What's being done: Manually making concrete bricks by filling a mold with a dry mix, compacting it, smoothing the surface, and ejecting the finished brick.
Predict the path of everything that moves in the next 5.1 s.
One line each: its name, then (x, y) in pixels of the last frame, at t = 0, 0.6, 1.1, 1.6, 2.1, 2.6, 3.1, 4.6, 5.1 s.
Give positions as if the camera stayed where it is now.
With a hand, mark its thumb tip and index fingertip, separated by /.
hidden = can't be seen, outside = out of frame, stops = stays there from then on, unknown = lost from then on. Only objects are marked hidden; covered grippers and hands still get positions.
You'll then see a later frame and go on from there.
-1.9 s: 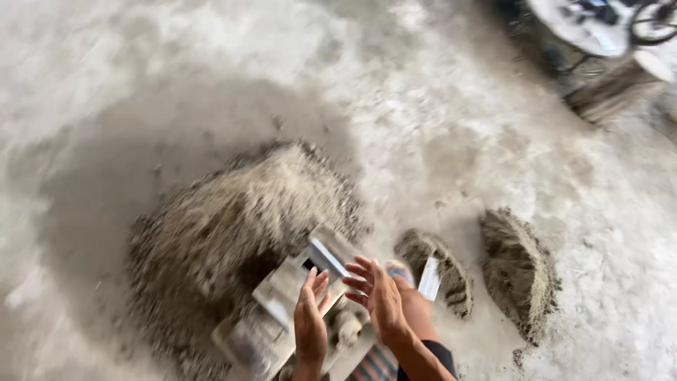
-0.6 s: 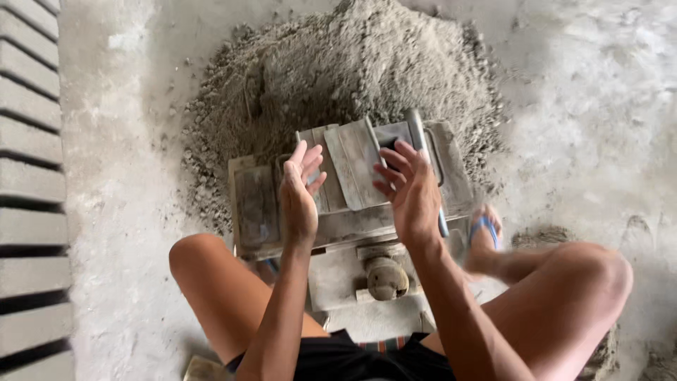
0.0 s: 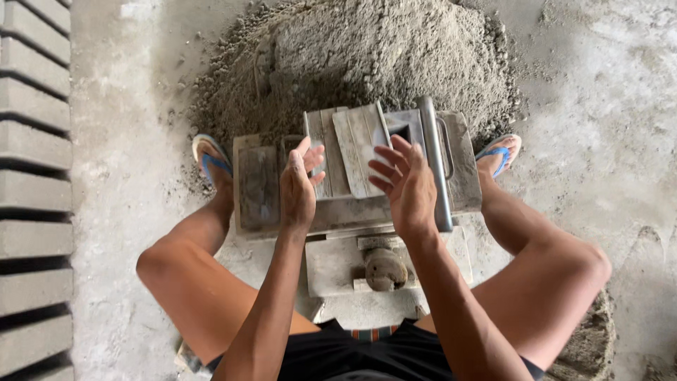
flat scooping board: (326, 153) (306, 125) (345, 7) (321, 71) (323, 42) (332, 78) (352, 114) (332, 136) (367, 129)
flat scooping board: (362, 149) (377, 133) (401, 6) (404, 38) (409, 31) (401, 58) (394, 179) (398, 104) (367, 168)
left hand: (291, 159)/(308, 144) (285, 129)/(290, 147) (337, 31)/(335, 35) (323, 89)/(323, 95) (325, 71)/(321, 69) (326, 111)/(322, 109) (339, 121)/(358, 119) (340, 169)/(328, 159) (345, 135)/(360, 132)
right hand: (420, 151)/(394, 143) (395, 130)/(396, 136) (406, 28)/(403, 37) (411, 65)/(401, 65) (403, 54)/(396, 72) (418, 81)/(405, 99) (420, 156)/(412, 159) (422, 144)/(414, 124) (401, 159)/(390, 163)

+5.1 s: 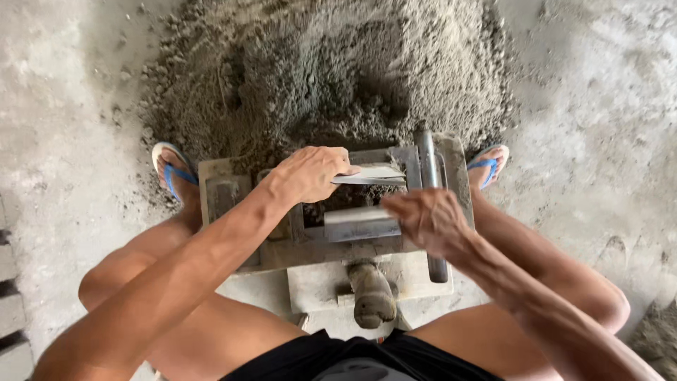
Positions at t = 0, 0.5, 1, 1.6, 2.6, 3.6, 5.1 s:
flat scooping board: (362, 175) (302, 147) (304, 166) (237, 212) (160, 137) (283, 48) (333, 98)
flat scooping board: (362, 222) (369, 162) (414, 155) (340, 128) (209, 153) (407, 38) (387, 84)
left hand: (336, 183)/(352, 176) (304, 193)/(293, 176) (320, 215)/(300, 193) (240, 230)/(225, 227) (166, 149)/(158, 151) (266, 82)/(262, 67) (43, 289)/(45, 282)
right hand: (400, 214)/(386, 212) (425, 170)/(394, 171) (445, 203)/(437, 168) (374, 142)/(382, 139) (244, 154)/(240, 147) (421, 63)/(431, 65) (48, 274)/(83, 268)

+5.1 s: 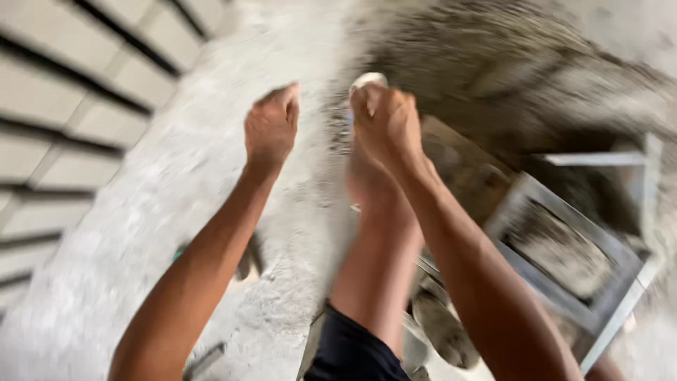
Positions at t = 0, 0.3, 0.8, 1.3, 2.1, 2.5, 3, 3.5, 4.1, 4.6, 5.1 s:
wooden tamper block with handle: (250, 257) (234, 252) (257, 178) outside (619, 265) (618, 270) (589, 252) (587, 252) (590, 251) (588, 256) (601, 261)
steel pipe: (622, 312) (622, 312) (622, 312) (622, 312) (622, 312) outside outside (609, 319) (660, 317) outside (601, 320)
left hand: (297, 102)/(300, 99) (242, 242)/(203, 247) (256, 191)/(242, 177) outside/(669, 209) (606, 305)/(627, 272) (589, 300)/(622, 271) (505, 255)/(555, 211) (513, 260)/(560, 210) (503, 254)/(552, 211) (502, 256)/(546, 212) (510, 255)/(555, 210)
right hand: (356, 99)/(364, 116) (263, 233)/(264, 223) (319, 148)/(319, 139) outside (648, 355)/(649, 350) outside outside (600, 293)/(579, 306) outside/(639, 300) outside (629, 292)/(571, 299)

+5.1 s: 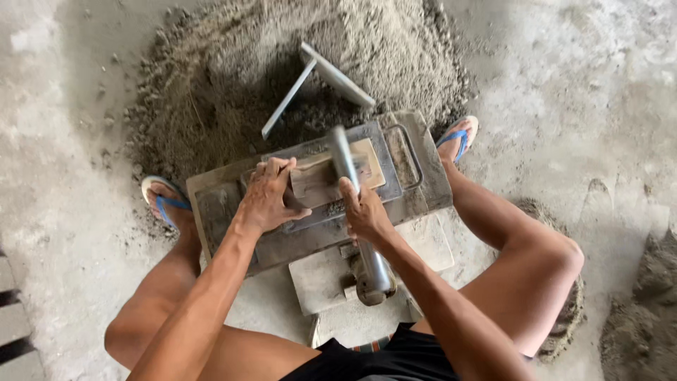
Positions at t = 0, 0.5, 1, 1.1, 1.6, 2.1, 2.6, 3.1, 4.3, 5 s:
wooden tamper block with handle: (323, 178) (319, 178) (319, 180) (320, 179) (318, 180) (334, 177) (296, 151) (149, 354) (205, 324) (205, 324)
steel pipe: (357, 212) (362, 190) (339, 189) (352, 172) (359, 217) (404, 163) (395, 161) stops
left hand: (308, 216)/(294, 164) (306, 220)/(293, 166) (308, 222)/(294, 171) (309, 220)/(295, 169) (308, 219)/(293, 169) (346, 201)/(334, 166) (305, 184)/(291, 153) (183, 343)/(147, 344) (335, 219)/(322, 188) (418, 149)/(423, 132)
right hand: (343, 184)/(345, 211) (351, 164)/(349, 195) (325, 181)/(327, 201) (340, 198)/(348, 177) (352, 194)/(350, 224) (412, 166)/(409, 163) (335, 169)/(318, 138) (158, 358)/(134, 341) (338, 196)/(328, 169) (417, 181)/(409, 160)

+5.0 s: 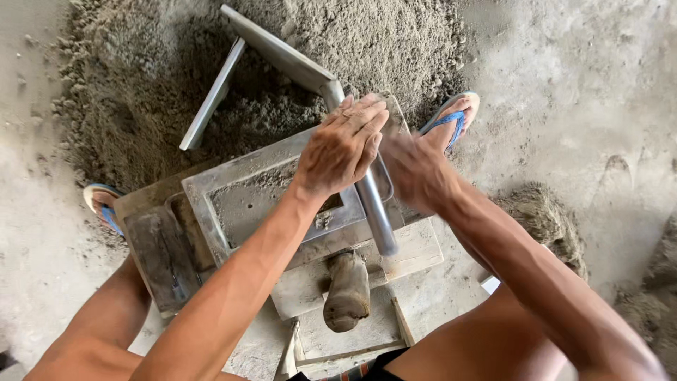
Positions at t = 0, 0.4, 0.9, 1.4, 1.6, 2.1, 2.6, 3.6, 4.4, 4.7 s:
flat metal scraper plate: (491, 284) (491, 284) (489, 259) (503, 317) (512, 291) (454, 260) (465, 265) (371, 182) (294, 194) (337, 171)
left hand: (384, 144)/(392, 117) (522, 170)/(548, 154) (608, 272)/(600, 260) (629, 297)/(616, 285) (616, 281)/(606, 270) (604, 262)/(592, 252) (608, 249)/(600, 238) (224, 210)/(220, 180) (174, 231)/(178, 195) (213, 216)/(204, 182)
right hand: (389, 179)/(378, 152) (606, 237)/(616, 210) (512, 283)/(541, 283) (544, 336)/(554, 340) (543, 320)/(551, 319) (500, 279)/(497, 289) (505, 277)/(499, 283) (353, 248)/(369, 239) (252, 237)/(267, 186) (307, 197)/(338, 134)

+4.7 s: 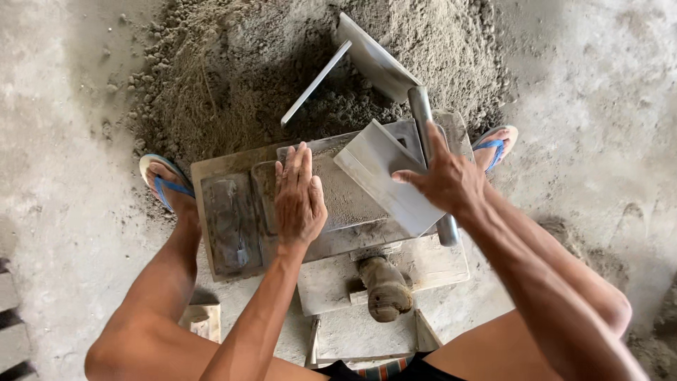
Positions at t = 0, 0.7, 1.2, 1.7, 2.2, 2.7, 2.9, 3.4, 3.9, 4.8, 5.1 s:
flat metal scraper plate: (391, 177) (404, 117) (373, 165) (393, 185) (451, 134) (376, 175) (426, 167) (318, 173) outside (642, 292) hidden
left hand: (316, 184)/(311, 155) (312, 183)/(309, 154) (213, 214)/(211, 179) (306, 185)/(300, 155) (317, 181)/(314, 152) (316, 184)/(308, 155) (319, 183)/(305, 155) (248, 163)/(282, 129) (662, 236)/(665, 219) (306, 180)/(306, 168) (245, 212)/(215, 225)
right hand: (398, 181)/(432, 132) (416, 150)/(425, 147) (371, 173)/(390, 173) (401, 191)/(431, 197) (428, 143)/(452, 140) (386, 188)/(410, 177) (438, 189)/(446, 167) (340, 191)/(342, 180) outside (388, 211)/(377, 192) (341, 223)/(334, 213)

